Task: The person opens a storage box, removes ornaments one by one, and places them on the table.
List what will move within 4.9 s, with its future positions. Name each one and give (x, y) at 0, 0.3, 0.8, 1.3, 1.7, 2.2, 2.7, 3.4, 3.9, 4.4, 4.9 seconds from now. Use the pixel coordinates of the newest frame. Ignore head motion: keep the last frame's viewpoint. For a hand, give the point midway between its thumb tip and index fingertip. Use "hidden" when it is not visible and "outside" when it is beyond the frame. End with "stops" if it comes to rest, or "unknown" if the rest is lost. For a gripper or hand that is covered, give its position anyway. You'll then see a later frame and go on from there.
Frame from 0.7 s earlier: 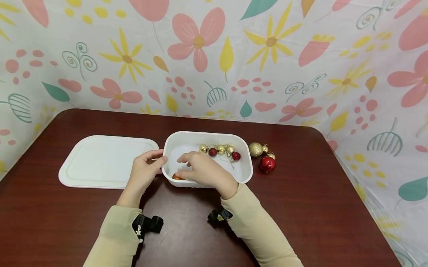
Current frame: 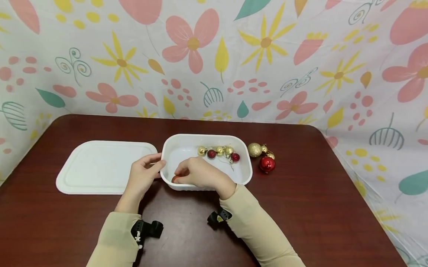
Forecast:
orange ball ornament: (177, 179) (178, 177) (191, 167) (208, 158) (222, 152) (245, 139) (265, 137) (279, 141) (277, 148) (275, 150) hidden
right hand: (181, 181) (183, 178) (195, 164) (213, 157) (228, 151) (254, 137) (273, 134) (287, 138) (286, 145) (283, 147) (283, 142)

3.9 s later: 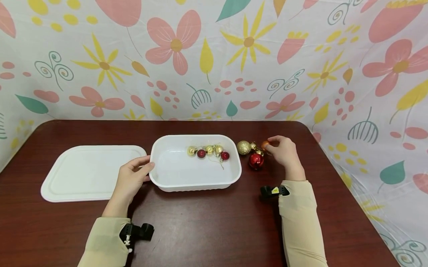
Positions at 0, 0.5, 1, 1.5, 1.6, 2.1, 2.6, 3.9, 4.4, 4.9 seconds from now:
small shiny gold ball ornament: (219, 150) (219, 150) (219, 150) (219, 150) (219, 150) (219, 150) (219, 150) (219, 151) (223, 150) (236, 145)
right hand: (274, 142) (271, 144) (271, 139) (264, 134) (260, 134) (243, 139) (229, 145) (225, 147) (233, 141) (249, 135)

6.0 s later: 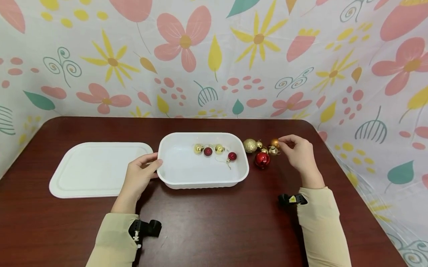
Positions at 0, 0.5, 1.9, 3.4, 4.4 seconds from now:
small dark red ball ornament: (208, 151) (208, 151) (208, 151) (207, 154) (221, 149)
right hand: (286, 141) (283, 145) (236, 143) (214, 157) (225, 150)

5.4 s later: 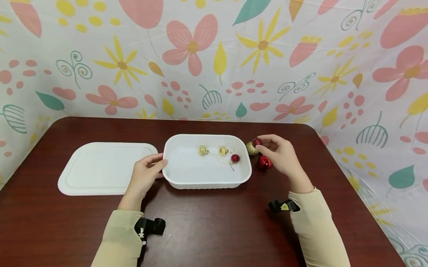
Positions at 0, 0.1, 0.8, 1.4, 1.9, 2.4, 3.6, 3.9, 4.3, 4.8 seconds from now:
small dark red ball ornament: (257, 143) (260, 142) (274, 145) (278, 154) (276, 157) stops
right hand: (264, 142) (267, 142) (282, 145) (284, 154) (283, 158) (285, 154) (257, 147) (246, 151) (238, 157) (239, 160)

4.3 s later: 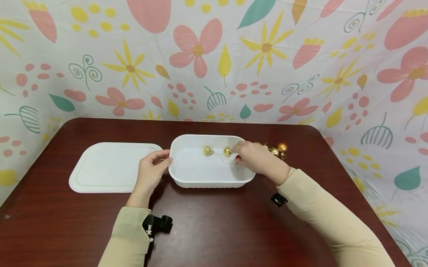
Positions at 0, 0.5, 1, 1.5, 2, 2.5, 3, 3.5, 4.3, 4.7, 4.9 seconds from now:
small shiny red ball ornament: (238, 159) hidden hidden hidden (238, 157) (245, 152) (253, 147) (268, 144) (286, 146) (288, 151) (286, 154)
right hand: (243, 157) (243, 160) (243, 161) (243, 160) (243, 157) (248, 151) (260, 146) (274, 142) (295, 143) (296, 149) (294, 152)

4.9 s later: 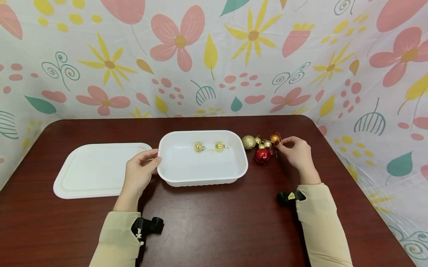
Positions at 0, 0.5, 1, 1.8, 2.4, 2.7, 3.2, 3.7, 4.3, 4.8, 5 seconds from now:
small shiny gold ball ornament: (219, 146) (219, 146) (219, 146) (219, 146) (219, 146) (219, 146) (218, 148) (220, 149) (229, 143) (245, 141) (253, 140)
right hand: (287, 144) (286, 147) (286, 144) (255, 139) (233, 144) (225, 147) (223, 150) (225, 150) (234, 144) (250, 140) (258, 139)

